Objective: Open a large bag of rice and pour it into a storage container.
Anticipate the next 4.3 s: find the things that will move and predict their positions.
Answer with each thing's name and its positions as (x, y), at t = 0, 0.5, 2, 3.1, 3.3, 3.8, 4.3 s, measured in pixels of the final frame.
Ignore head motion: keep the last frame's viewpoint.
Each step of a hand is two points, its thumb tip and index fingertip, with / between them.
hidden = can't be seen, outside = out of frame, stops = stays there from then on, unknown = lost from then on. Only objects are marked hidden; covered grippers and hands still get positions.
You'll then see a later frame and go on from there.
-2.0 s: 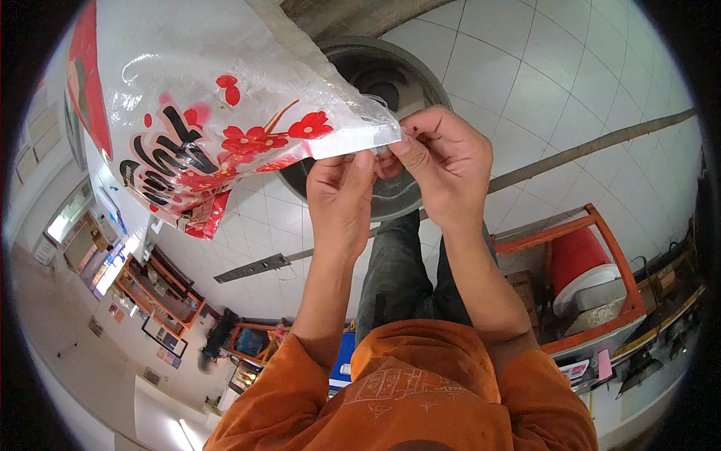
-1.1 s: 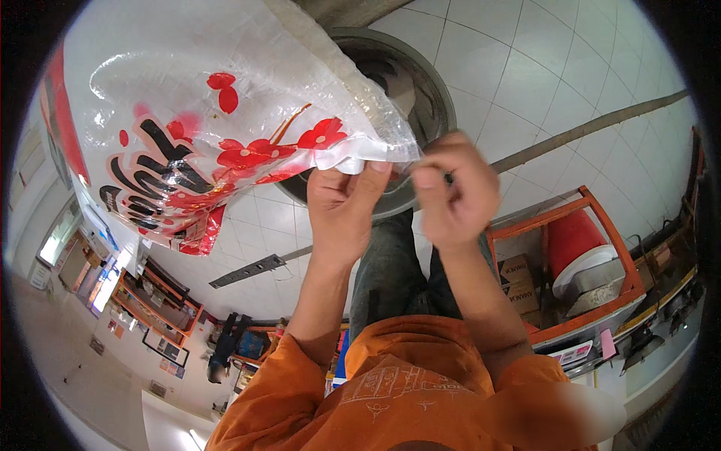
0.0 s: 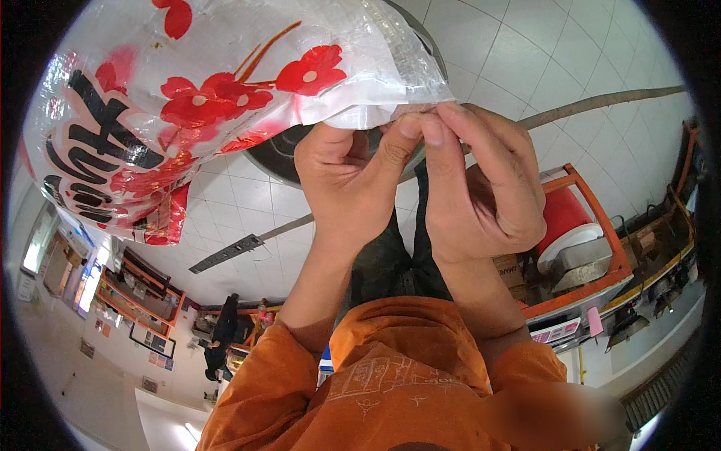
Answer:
white rice bag with red flowers: (186, 88) (192, 87) (152, 40) (125, 27) (129, 21) (114, 27) (116, 27)
left hand: (419, 127)/(403, 97) (418, 119)/(404, 90) (377, 76)/(394, 53) (384, 64)/(384, 51) (393, 60)/(389, 45) (388, 52)/(381, 32) (393, 51)/(383, 29)
right hand: (428, 127)/(444, 108) (439, 114)/(467, 96) (422, 83)/(413, 63) (424, 91)/(431, 71) (424, 98)/(426, 76) (461, 108)/(454, 92) (444, 88)/(459, 76)

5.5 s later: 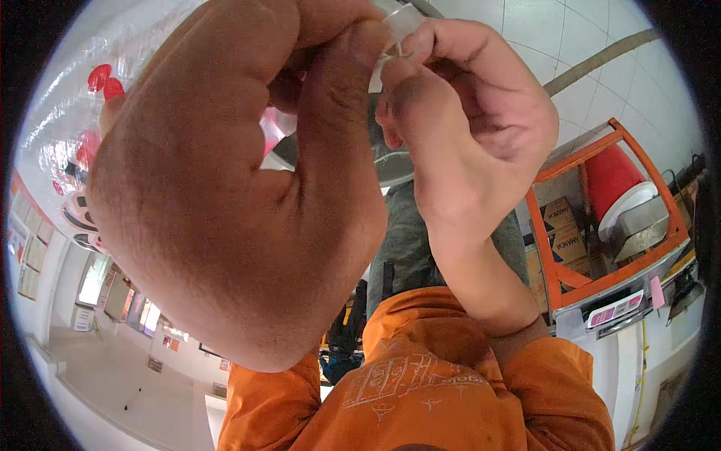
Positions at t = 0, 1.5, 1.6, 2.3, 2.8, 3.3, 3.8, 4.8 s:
white rice bag with red flowers: (74, 113) (87, 74) (85, 75) (88, 69) (82, 69) (86, 68) (85, 68) (96, 53)
left hand: (332, 41)/(324, 21) (324, 10)/outside (315, 12)/outside (310, 19)/outside (309, 14)/outside (307, 17)/outside (317, 22)/outside (366, 61)/(356, 9)
right hand: (404, 64)/(397, 46) (394, 77)/(419, 35) (381, 72)/(398, 32) (448, 90)/(444, 65) (364, 59)/(384, 13) (393, 45)/(401, 19) (423, 39)/(424, 18) (365, 46)/(388, 24)

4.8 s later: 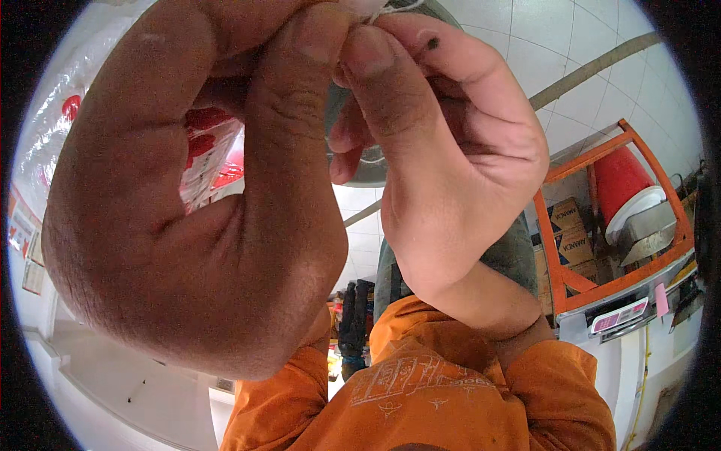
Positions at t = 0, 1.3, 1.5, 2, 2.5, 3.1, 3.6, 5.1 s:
white rice bag with red flowers: (56, 110) (57, 99) (58, 95) (54, 101) (56, 117) (119, 86) (139, 103) hidden
left hand: (341, 82)/(328, 19) (320, 190)/(344, 13) (305, 142)/(326, 14) (312, 57)/(316, 12) (286, 53)/(275, 19) (320, 117)/(329, 91) (358, 147)/(366, 135) (316, 58)/(332, 38)
right hand: (345, 60)/(372, 32) (387, 79)/(385, 57) (412, 93)/(412, 77) (472, 35)/(441, 31) (463, 33)/(415, 32) (525, 71)/(448, 36) (438, 49)/(387, 35) (406, 62)/(403, 37)

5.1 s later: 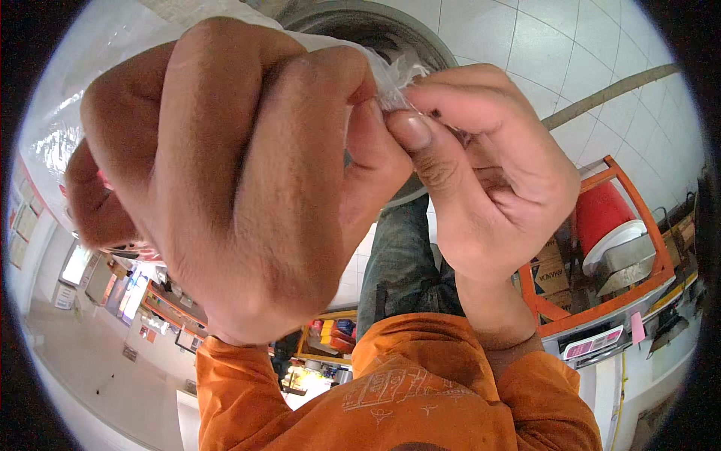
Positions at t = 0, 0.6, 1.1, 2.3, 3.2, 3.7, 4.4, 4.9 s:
white rice bag with red flowers: (79, 85) (115, 63) (155, 70) (94, 95) (94, 89) (92, 88) (101, 81) (102, 77)
left hand: (340, 106)/(359, 97) (306, 106)/(302, 89) (321, 128)/(310, 105) (275, 117)/(266, 85) (274, 112)/(255, 82) (277, 116)/(261, 83) (276, 106)/(260, 80) (286, 112)/(267, 81)
right hand: (412, 121)/(414, 101) (405, 118)/(392, 107) (414, 127)/(394, 104) (390, 112)/(383, 81) (470, 130)/(452, 97) (395, 119)/(407, 83) (388, 126)/(389, 101) (382, 139)/(390, 88)

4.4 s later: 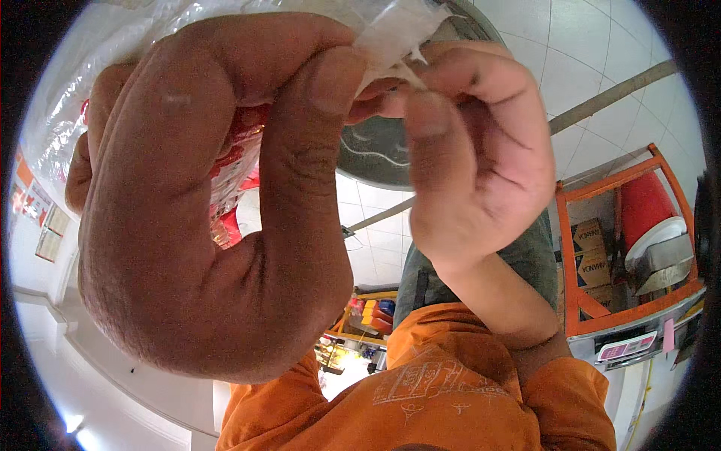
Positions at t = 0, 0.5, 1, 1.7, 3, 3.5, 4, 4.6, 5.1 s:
white rice bag with red flowers: (72, 90) (68, 88) (83, 71) (57, 106) (76, 86) (89, 70) (78, 77) (71, 105) (57, 149)
left hand: (281, 77)/(260, 50) (290, 82)/(265, 50) (297, 84)/(280, 58) (293, 78)/(275, 54) (305, 111)/(282, 67) (381, 156)/(365, 79) (265, 90)/(236, 56) (284, 126)/(292, 62) (301, 68)/(275, 33)
right hand: (427, 95)/(425, 64) (420, 110)/(425, 47) (611, 99)/(555, 21) (590, 77)/(520, 26) (429, 112)/(434, 73) (400, 132)/(421, 97) (491, 141)/(469, 78) (406, 115)/(417, 85) (442, 80)/(445, 59)

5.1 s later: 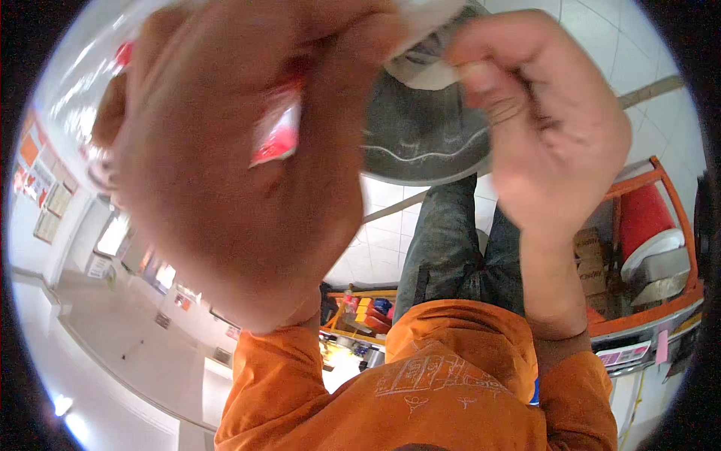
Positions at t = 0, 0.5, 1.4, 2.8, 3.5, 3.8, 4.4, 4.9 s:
white rice bag with red flowers: (85, 79) (304, 44) (176, 189) (167, 236) (167, 239) (166, 237) (159, 233) (261, 52)
left hand: (341, 37)/(322, 3) (343, 261)/(343, 246) (253, 217)/(241, 217) (249, 215)/(246, 202) (234, 226)/(226, 225) (231, 216)/(228, 219) (233, 224)/(226, 214) (250, 217)/(260, 208)
right hand: (462, 66)/(466, 48) (575, 49)/(570, 41) (271, 218)/(246, 220) (217, 214)/(214, 208) (228, 214)/(226, 210) stops

